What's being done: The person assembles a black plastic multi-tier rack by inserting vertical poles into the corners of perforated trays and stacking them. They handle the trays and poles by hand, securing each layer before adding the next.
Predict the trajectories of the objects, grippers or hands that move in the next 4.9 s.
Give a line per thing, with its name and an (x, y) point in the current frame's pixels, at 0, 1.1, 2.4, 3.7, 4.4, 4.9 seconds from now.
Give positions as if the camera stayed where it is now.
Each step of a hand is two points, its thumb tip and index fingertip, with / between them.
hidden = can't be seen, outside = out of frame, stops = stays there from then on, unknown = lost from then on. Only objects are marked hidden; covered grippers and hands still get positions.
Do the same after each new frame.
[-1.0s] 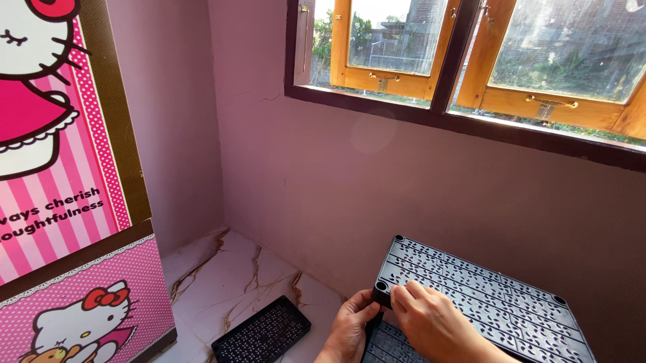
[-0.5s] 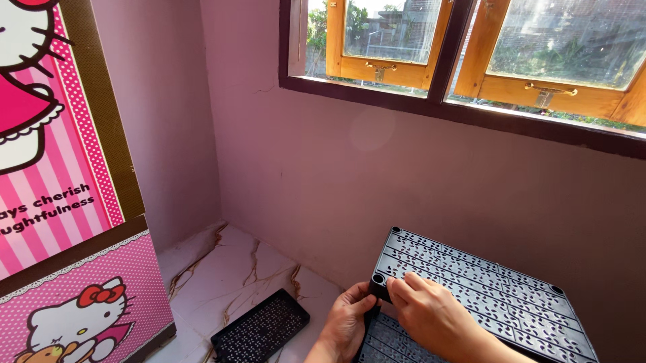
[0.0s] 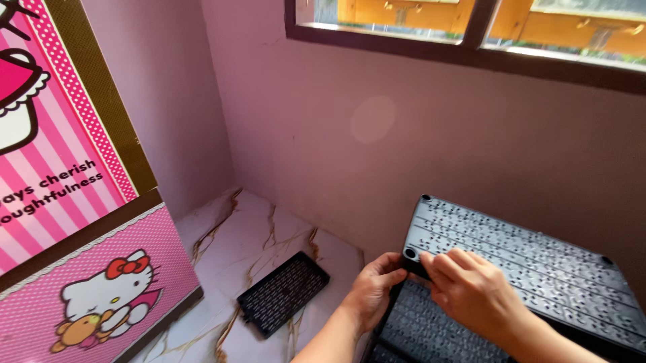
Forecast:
large black perforated plastic tray: (520, 272) (529, 294) (523, 290) (523, 276) (510, 278) (512, 280)
left hand: (404, 271)/(409, 260) (417, 269)/(414, 285) (419, 267)/(414, 287) outside (585, 341)/(595, 361) (587, 350)/outside
right hand: (432, 284)/(425, 251) (457, 312)/(436, 303) (465, 303)/(444, 300) outside outside outside

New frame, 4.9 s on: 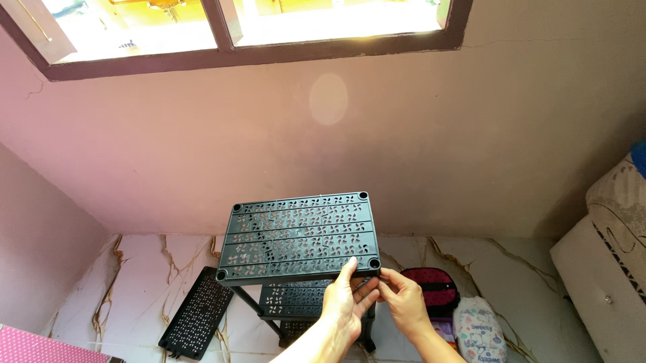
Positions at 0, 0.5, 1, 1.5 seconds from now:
left hand: (351, 261)/(361, 268) (355, 266)/(362, 268) (356, 270)/(362, 274) (359, 275)/(373, 281)
right hand: (378, 281)/(373, 270) (379, 281)/(372, 271) (382, 261)/(371, 269) (385, 271)/(382, 269)

